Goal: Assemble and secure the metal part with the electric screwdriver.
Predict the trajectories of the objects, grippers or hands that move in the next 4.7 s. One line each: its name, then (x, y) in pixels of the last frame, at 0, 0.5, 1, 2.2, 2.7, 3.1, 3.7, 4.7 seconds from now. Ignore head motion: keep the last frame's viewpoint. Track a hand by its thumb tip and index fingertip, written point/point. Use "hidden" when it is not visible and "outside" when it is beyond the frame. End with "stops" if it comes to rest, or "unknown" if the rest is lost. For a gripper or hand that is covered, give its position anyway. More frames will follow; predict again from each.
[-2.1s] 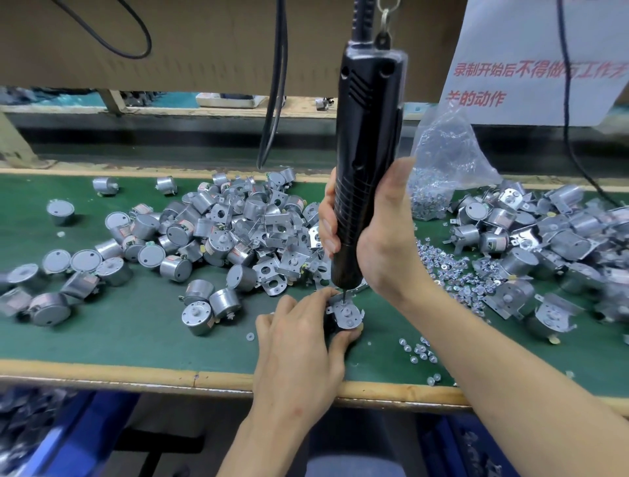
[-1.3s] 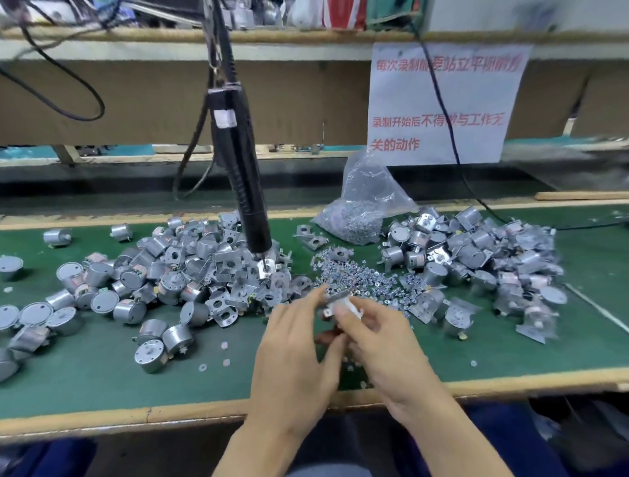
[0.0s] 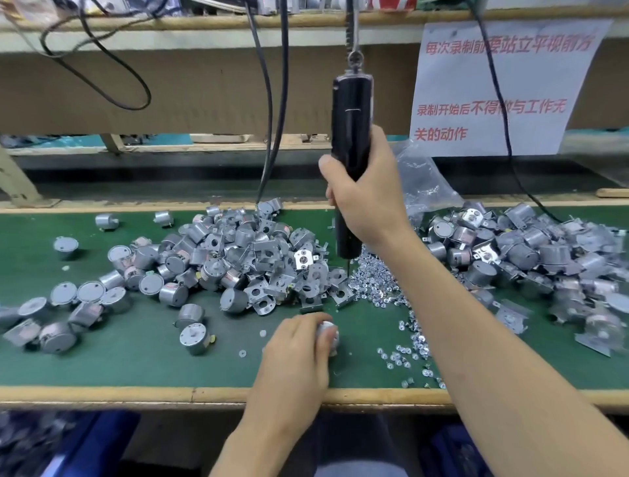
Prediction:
black electric screwdriver: (351, 162) (397, 211) (396, 212) (394, 214) stops
stamped metal bracket: hidden hidden hidden hidden hidden (316, 290) (315, 273) (308, 316)
left hand: (327, 325)/(332, 321) (344, 341)/(333, 315) (339, 343)/(336, 317) (340, 340)/(334, 316) (341, 340)/(333, 317) (348, 305)/(339, 297) (320, 269)/(318, 284) (337, 337)/(323, 309)
right hand: (319, 156)/(335, 151) (418, 171)/(376, 204) (421, 178)/(374, 209) (421, 179)/(375, 210) (425, 177)/(379, 212) (424, 177)/(378, 212) (422, 170)/(378, 214) (417, 181)/(374, 214)

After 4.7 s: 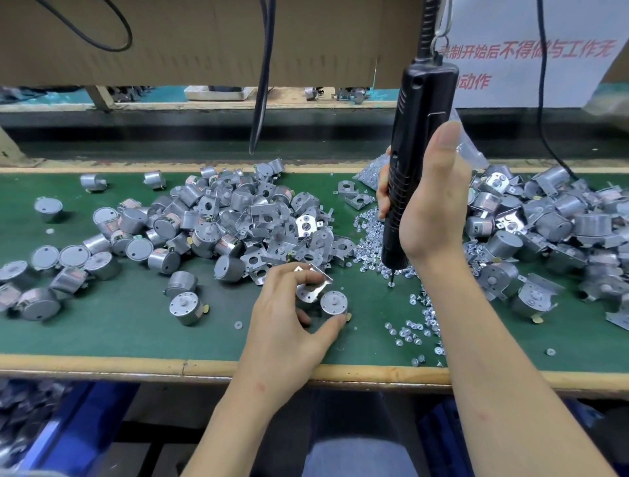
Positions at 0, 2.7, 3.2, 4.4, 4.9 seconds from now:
black electric screwdriver: (415, 163) (350, 164) (404, 132) (422, 155) (415, 160)
stamped metal bracket: (311, 287) (332, 300) stops
left hand: (341, 311)/(327, 280) (343, 318)/(340, 298) (345, 314)/(334, 279) stops
right hand: (448, 125)/(390, 172) (386, 128)/(315, 192) (453, 85)/(380, 142) (470, 112)/(394, 160) (459, 119)/(390, 167)

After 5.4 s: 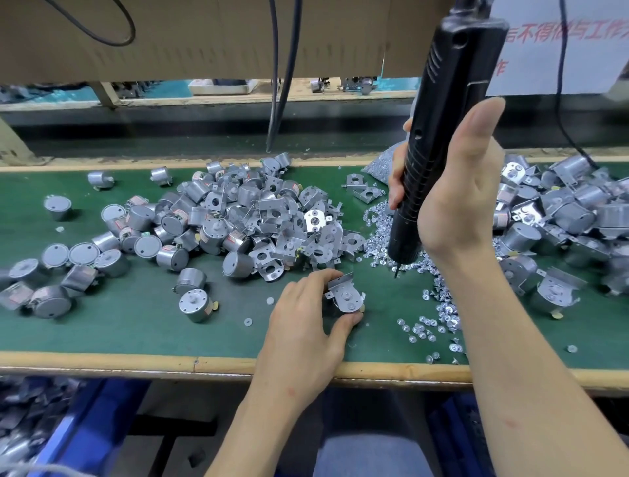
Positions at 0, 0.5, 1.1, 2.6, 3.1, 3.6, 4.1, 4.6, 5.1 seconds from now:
black electric screwdriver: (439, 138) (439, 143) (450, 147) (396, 125) (367, 133) (350, 131) (346, 125) outside outside
small silver screw: hidden hidden (410, 287) (362, 284) (343, 288) (341, 287) hidden hidden hidden
left hand: (358, 312)/(344, 275) (358, 312)/(344, 276) (357, 314)/(345, 276) (359, 314)/(344, 278) (359, 314)/(342, 277) (358, 311)/(343, 275) (358, 311)/(345, 274) (367, 319)/(355, 282) (476, 330)/(447, 262)
right hand: (489, 96)/(400, 150) (499, 93)/(405, 150) (516, 83)/(419, 148) (448, 69)/(362, 142) (417, 89)/(337, 149) (384, 84)/(325, 158) (371, 94)/(339, 144) (360, 235)/(367, 218) outside/(574, 195)

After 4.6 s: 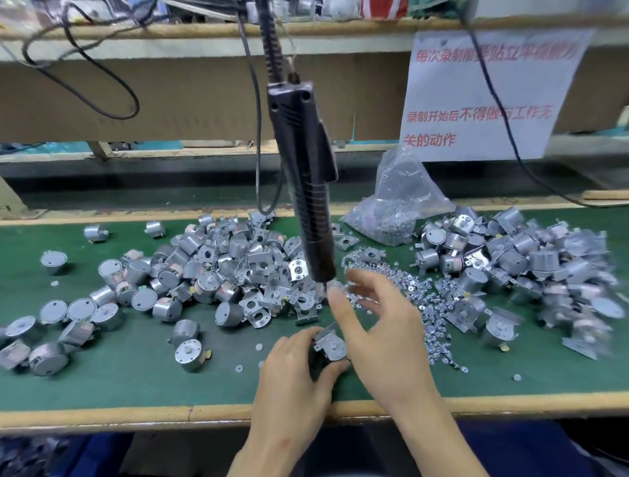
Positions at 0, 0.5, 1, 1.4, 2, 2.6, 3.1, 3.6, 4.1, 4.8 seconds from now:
black electric screwdriver: (306, 182) (306, 182) (306, 182) (334, 163) (376, 221) (384, 216) (383, 217) (384, 220) (375, 227) (375, 228)
round silver motor: (191, 355) (191, 355) (191, 355) (198, 353) (331, 341) stops
left hand: (343, 361)/(332, 328) (427, 368)/(403, 312) (228, 359)/(193, 342) (214, 360)/(194, 347) (341, 352)/(335, 324) (339, 347)/(328, 323) (331, 337)/(306, 313) (292, 319)/(280, 298) (277, 323)/(273, 303) (269, 325)/(273, 322)
right hand: (332, 293)/(338, 275) (586, 251)/(499, 250) (323, 196)/(346, 185) (310, 151)/(331, 137) (404, 171)/(360, 212) (414, 173)/(366, 212) (413, 176)/(366, 213) (416, 177)/(367, 214) (404, 183)/(358, 222) (407, 186)/(356, 223)

